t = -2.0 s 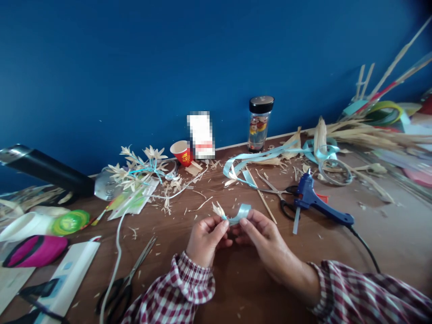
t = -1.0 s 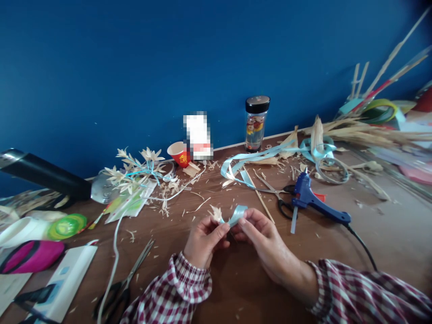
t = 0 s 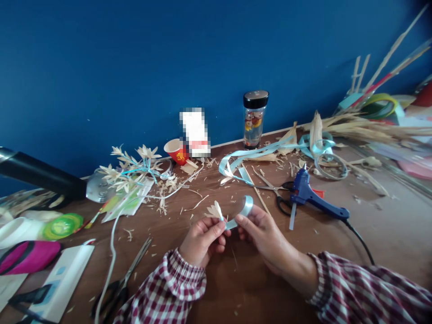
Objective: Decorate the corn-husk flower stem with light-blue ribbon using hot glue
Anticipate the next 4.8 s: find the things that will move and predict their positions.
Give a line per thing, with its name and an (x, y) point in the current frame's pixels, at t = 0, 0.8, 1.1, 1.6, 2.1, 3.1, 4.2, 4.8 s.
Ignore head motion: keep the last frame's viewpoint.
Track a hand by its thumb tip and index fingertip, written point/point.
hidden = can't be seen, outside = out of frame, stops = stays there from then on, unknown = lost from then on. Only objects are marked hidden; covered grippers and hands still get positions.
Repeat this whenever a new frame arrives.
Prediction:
corn-husk flower on thin stem: (217, 213) (216, 214) (217, 215) (218, 214) (211, 213) (198, 215) (230, 200) (226, 199)
short light-blue ribbon strip: (243, 211) (243, 213) (242, 213) (242, 213) (234, 217) (225, 210) (239, 218) (238, 215)
left hand: (228, 223)/(226, 225) (226, 222)/(224, 222) (226, 223)/(218, 225) (225, 221)/(216, 225) (218, 222)/(209, 225) (207, 223)/(199, 223) (242, 210)/(238, 214) (237, 216)/(238, 221)
right hand: (236, 215)/(237, 217) (234, 219)/(235, 219) (234, 219)/(234, 220) (234, 218)/(234, 220) (241, 210)/(245, 214) (245, 231)/(245, 236) (239, 239)/(240, 244) (234, 231)/(235, 241)

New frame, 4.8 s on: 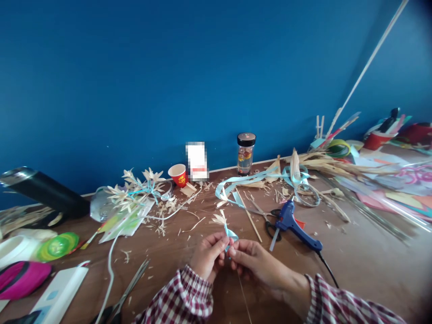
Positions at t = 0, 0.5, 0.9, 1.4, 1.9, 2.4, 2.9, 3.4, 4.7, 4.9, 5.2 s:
corn-husk flower on thin stem: (222, 221) (222, 225) (223, 227) (216, 226) (216, 233) stops
short light-blue ribbon strip: (232, 237) (231, 244) (227, 247) (232, 243) (233, 248) stops
blue hot glue gun: (292, 223) (292, 223) (292, 223) (292, 223) (290, 221) (300, 213) (284, 233) (246, 243) (247, 248) (248, 246) (251, 244)
left hand: (231, 237)/(231, 242) (230, 243)/(227, 237) (228, 249)/(223, 236) (218, 242)/(214, 236) (222, 248)/(213, 237) (219, 255)/(211, 249) (210, 270)/(214, 266) (212, 268)/(215, 260) stops
right hand: (228, 250)/(228, 260) (242, 232)/(237, 237) (236, 243)/(235, 250) (247, 248)/(245, 241) (295, 231)/(299, 224) (310, 229)/(311, 220) (299, 244)/(292, 252) (251, 249)/(258, 268) (252, 256)/(259, 269) unknown

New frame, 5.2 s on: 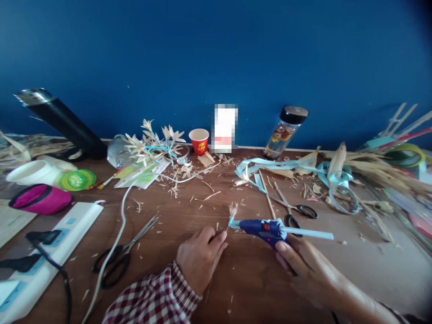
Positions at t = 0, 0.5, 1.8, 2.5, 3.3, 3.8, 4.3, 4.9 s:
short light-blue ribbon strip: (235, 224) (235, 224) (235, 224) (248, 206) (250, 206) (256, 211) (249, 207) (235, 224)

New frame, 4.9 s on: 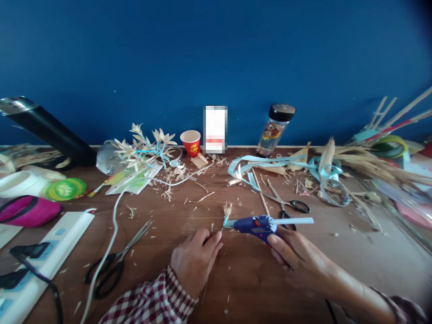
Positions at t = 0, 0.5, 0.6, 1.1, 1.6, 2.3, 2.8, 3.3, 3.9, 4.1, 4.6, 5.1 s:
corn-husk flower on thin stem: (227, 212) (227, 212) (226, 213) (227, 213) (229, 212) (226, 211) (225, 202) (230, 206) (225, 215) (223, 215) (221, 215) (224, 215)
short light-blue ribbon strip: (232, 223) (231, 223) (230, 222) (240, 222) (240, 222) (245, 220) (227, 214) (238, 231) (237, 236) (237, 237) (237, 238) (229, 236)
blue hot glue gun: (260, 228) (258, 229) (258, 229) (285, 230) (328, 212) (340, 206) stops
left hand: (217, 242)/(220, 234) (217, 242)/(220, 234) (217, 242)/(220, 234) (217, 242)/(220, 234) (222, 237)/(221, 235) (226, 217)/(223, 220) (228, 209)/(222, 211) (231, 214)/(230, 211) (231, 223)/(226, 225) (229, 222)/(226, 225) (229, 220)/(225, 225) (232, 222)/(224, 226)
right hand: (270, 238)/(270, 247) (267, 238)/(267, 249) (267, 238)/(267, 249) (292, 240)/(293, 255) (345, 228)/(344, 214) (352, 222)/(351, 206) (236, 211)/(232, 219) (239, 211)/(235, 222) (238, 224)/(239, 231) (239, 225)/(241, 233) (238, 224)/(238, 231) (236, 229)/(236, 237)

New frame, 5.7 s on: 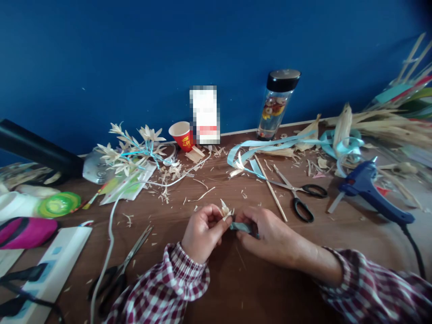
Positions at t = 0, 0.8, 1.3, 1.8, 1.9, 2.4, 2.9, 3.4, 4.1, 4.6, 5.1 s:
left hand: (236, 217)/(223, 224) (235, 218)/(222, 222) (235, 221)/(231, 214) (235, 222)/(228, 223) (234, 221)/(228, 222) (232, 220)/(227, 223) (234, 222)/(225, 226) (235, 222)/(226, 228) (236, 224)/(225, 226) (235, 223)/(220, 226) (237, 224)/(223, 227)
right hand: (244, 234)/(242, 233) (243, 224)/(241, 231) (243, 225)/(241, 233) (243, 226)/(241, 235) (243, 225)/(241, 235) (244, 229)/(241, 235) (244, 228)/(241, 234) (241, 231)/(241, 234) (245, 228)/(241, 234) (245, 236)/(241, 238) (243, 234)/(243, 238)

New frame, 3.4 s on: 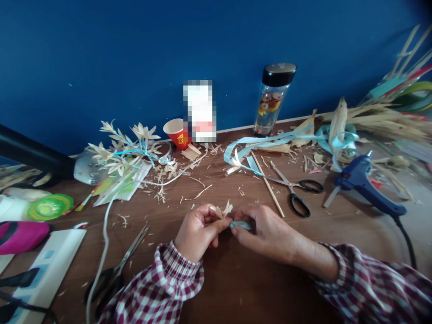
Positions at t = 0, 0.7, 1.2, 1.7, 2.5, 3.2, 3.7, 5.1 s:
corn-husk flower on thin stem: (225, 212) (225, 213) (223, 211) (225, 212) (226, 206) (222, 209) (219, 207) (230, 202)
short light-blue ribbon strip: (240, 225) (235, 230) (238, 230) (242, 229) (239, 235) (239, 226) (238, 224) (242, 223)
left hand: (232, 220)/(224, 225) (233, 221)/(223, 224) (232, 221)/(217, 224) (235, 222)/(221, 225) (235, 222)/(230, 225) (230, 224)/(227, 225) (230, 219)/(228, 220) (233, 217)/(232, 218)

